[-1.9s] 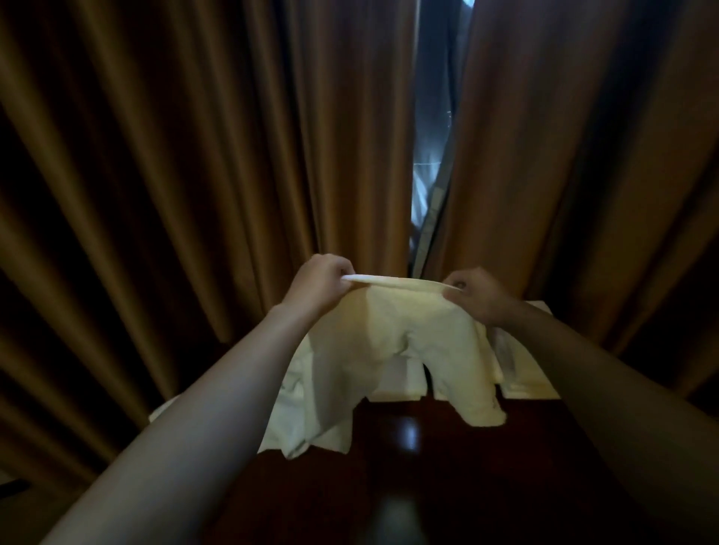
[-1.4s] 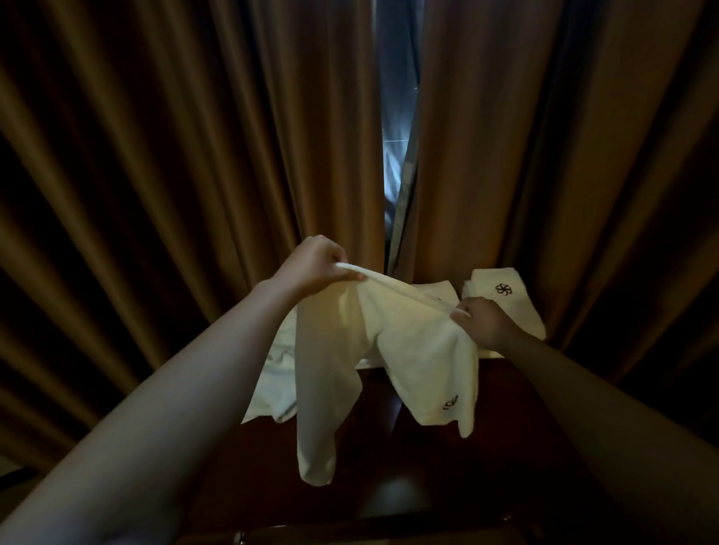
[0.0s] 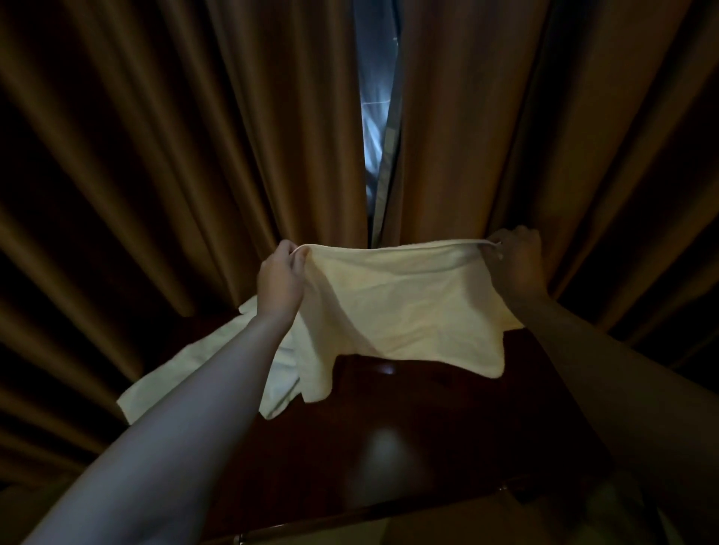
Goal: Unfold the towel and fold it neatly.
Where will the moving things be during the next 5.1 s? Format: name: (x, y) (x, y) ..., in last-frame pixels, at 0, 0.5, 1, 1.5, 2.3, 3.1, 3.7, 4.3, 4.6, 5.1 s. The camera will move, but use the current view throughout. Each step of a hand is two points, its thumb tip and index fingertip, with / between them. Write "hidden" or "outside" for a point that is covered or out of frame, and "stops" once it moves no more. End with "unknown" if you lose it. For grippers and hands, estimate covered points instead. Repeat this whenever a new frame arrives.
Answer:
white towel with red flower emblem: (395, 306) (403, 363) (410, 424) (414, 414) (449, 406) (451, 396) (465, 398) (459, 407) (435, 403) (393, 413)
left hand: (303, 247)/(303, 258) (342, 384)/(334, 392) (354, 457)/(339, 467) (449, 435)/(452, 427) (499, 437)/(490, 425) (496, 414)/(483, 378) (442, 433)/(436, 408) (359, 448)/(346, 441) (340, 463)/(335, 464) (289, 482)/(285, 496)
right hand: (487, 242)/(493, 245) (477, 405)/(486, 412) (476, 476)/(486, 484) (510, 426)/(522, 434) (580, 438)/(589, 451) (545, 383)/(548, 370) (491, 399)/(491, 378) (430, 412)/(436, 401) (353, 390)/(358, 390) (316, 378)/(309, 374)

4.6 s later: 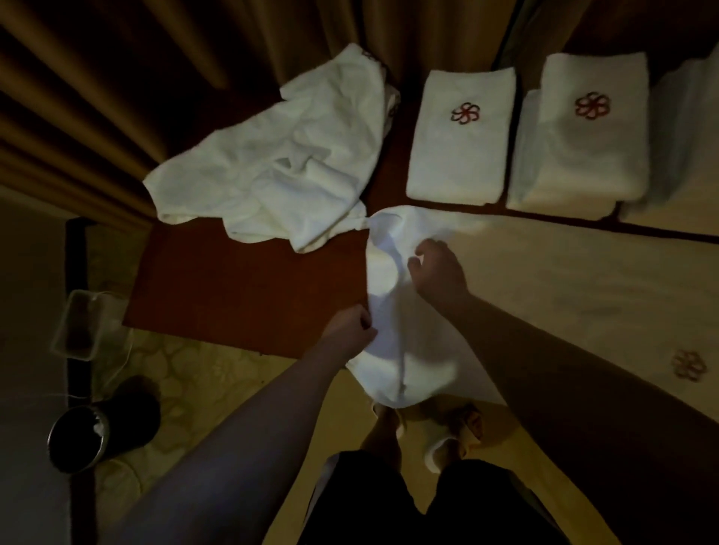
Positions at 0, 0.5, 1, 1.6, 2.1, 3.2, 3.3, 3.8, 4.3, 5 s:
white towel with red flower emblem: (522, 309) (456, 301) (471, 303) (471, 295) (500, 307) (530, 311) (532, 314) (526, 313) (517, 319) (529, 348)
left hand: (372, 330)/(366, 328) (312, 327)/(305, 339) (362, 252)/(358, 258) (343, 227)/(334, 213) (438, 319)/(435, 296) (464, 324)/(454, 323) (477, 350)/(464, 344) (487, 409)/(471, 350) (444, 394)/(450, 388) (464, 414)/(457, 406)
right hand: (411, 256)/(418, 256) (366, 223)/(359, 214) (393, 222)/(397, 215) (383, 220)/(377, 196) (544, 315)/(565, 307) (602, 340)/(609, 345) (599, 363)/(605, 367) (575, 395)/(594, 358) (590, 429)/(590, 417) (663, 483)/(661, 464)

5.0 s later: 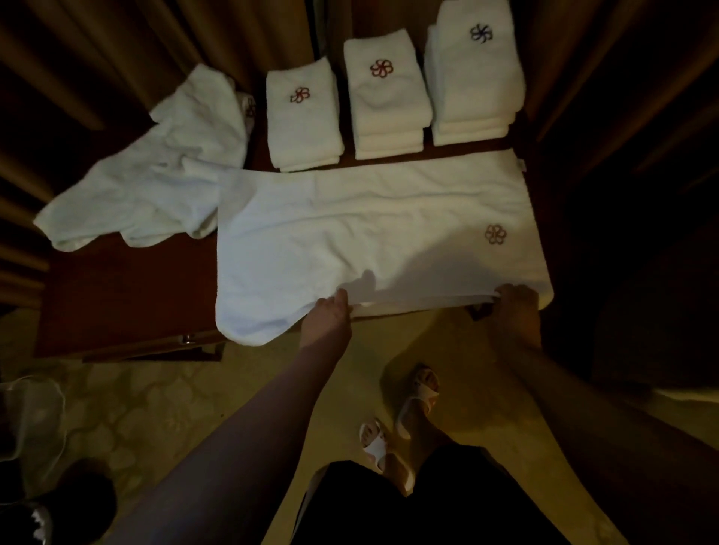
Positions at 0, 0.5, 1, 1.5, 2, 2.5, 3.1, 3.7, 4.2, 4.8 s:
white towel with red flower emblem: (380, 238) (382, 227) (383, 214) (378, 216) (378, 216) (383, 215) (364, 220) (342, 214) (336, 210) (349, 215)
left hand: (346, 303)/(342, 301) (350, 264)/(340, 268) (349, 218)/(340, 229) (353, 213)/(345, 222) (354, 226)/(348, 217) (303, 274)/(302, 250) (242, 299)/(244, 268) (229, 288)/(234, 266) (228, 257)/(223, 260) (228, 269)/(236, 251)
right hand: (501, 304)/(500, 294) (525, 259)/(519, 246) (517, 215)/(507, 208) (493, 206)/(495, 207) (463, 223)/(469, 203) (397, 239)/(401, 230) (299, 246)/(306, 238) (264, 232)/(264, 233) (240, 223)/(252, 220) (285, 254)/(289, 246)

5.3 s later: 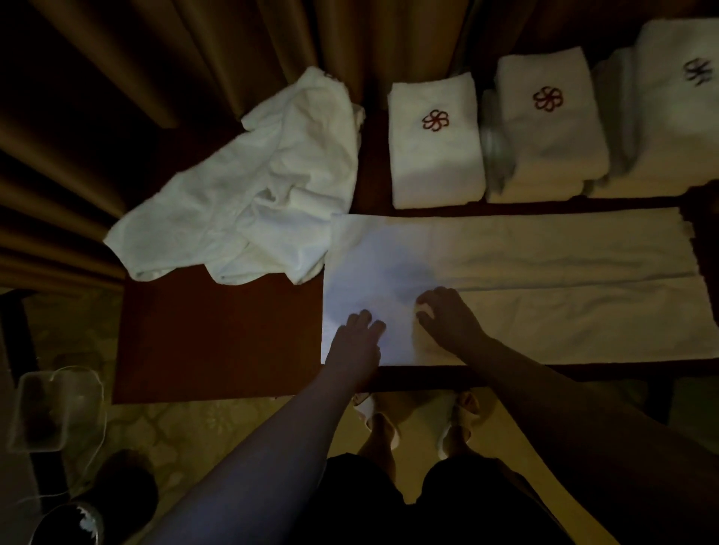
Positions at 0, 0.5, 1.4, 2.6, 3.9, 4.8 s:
white towel with red flower emblem: (511, 290) (527, 295) (526, 291) (559, 320) (544, 317) (557, 329)
left hand: (375, 344)/(380, 323) (393, 348)/(389, 327) (389, 240)/(385, 213) (393, 319)/(391, 311) (569, 306)/(567, 299) (576, 356)/(568, 347)
right hand: (422, 313)/(422, 301) (440, 321)/(445, 311) (476, 251)/(481, 211) (528, 328)/(526, 314) (700, 310)/(694, 292) (715, 362)/outside

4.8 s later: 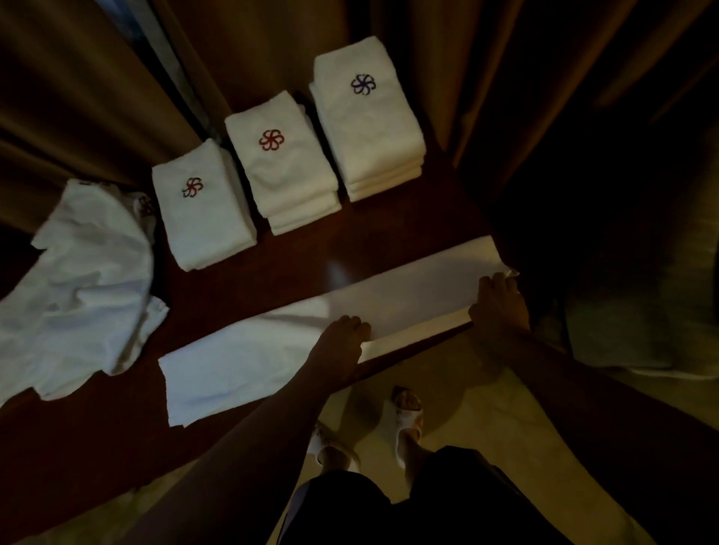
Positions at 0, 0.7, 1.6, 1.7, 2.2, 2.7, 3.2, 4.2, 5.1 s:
white towel with red flower emblem: (343, 328) (347, 328) (312, 339) (302, 342) (298, 344) (292, 344) (256, 353) (347, 322) (360, 320)
left hand: (359, 348)/(358, 340) (336, 369)/(324, 356) (172, 407)/(173, 395) (165, 405)/(165, 395) (174, 397)/(158, 396) (178, 390)/(171, 389) (139, 380)/(141, 361) (246, 346)/(247, 345) (252, 334)/(242, 341)
right hand: (476, 306)/(486, 283) (390, 330)/(389, 308) (269, 386)/(260, 372) (259, 382)/(253, 367) (229, 371)/(243, 356) (233, 357)/(251, 344) (183, 354)/(205, 354) (315, 312)/(326, 310) (325, 327)/(334, 315)

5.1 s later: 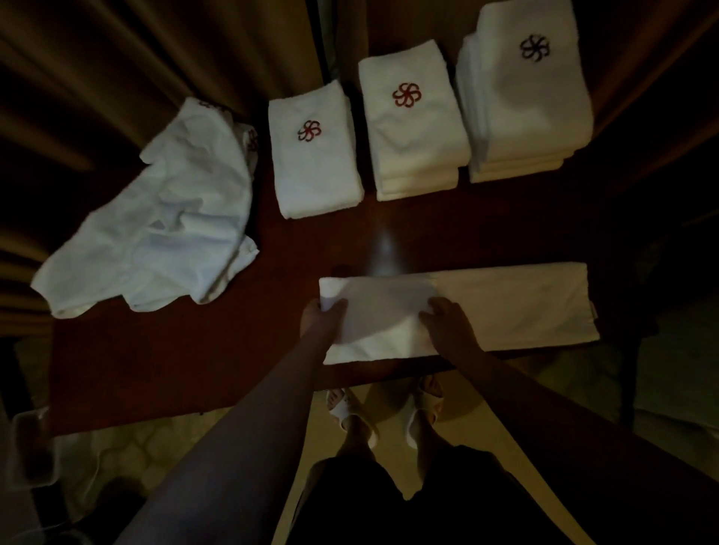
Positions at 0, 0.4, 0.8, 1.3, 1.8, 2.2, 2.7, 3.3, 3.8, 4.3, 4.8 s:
white towel with red flower emblem: (458, 312) (408, 310) (418, 309) (448, 302) (457, 305) (456, 290) (408, 263) (268, 246) (266, 234) (288, 154) (315, 146)
left hand: (343, 299)/(327, 302) (309, 281)/(303, 287) (330, 243)/(359, 275) (408, 281)/(403, 291) (425, 289)/(396, 280) (433, 272)/(406, 241) (419, 320)/(421, 276) (224, 212)/(261, 227) (221, 199)/(243, 193) (252, 128)/(254, 118) (295, 151)/(273, 145)
right hand: (420, 311)/(429, 300) (364, 297)/(369, 296) (354, 272)/(373, 266) (489, 280)/(492, 283) (502, 295)/(525, 275) (499, 262)/(513, 271) (415, 225)/(410, 239) (270, 234)/(278, 181) (278, 217)/(292, 174) (290, 104)/(315, 91) (322, 128)/(344, 101)

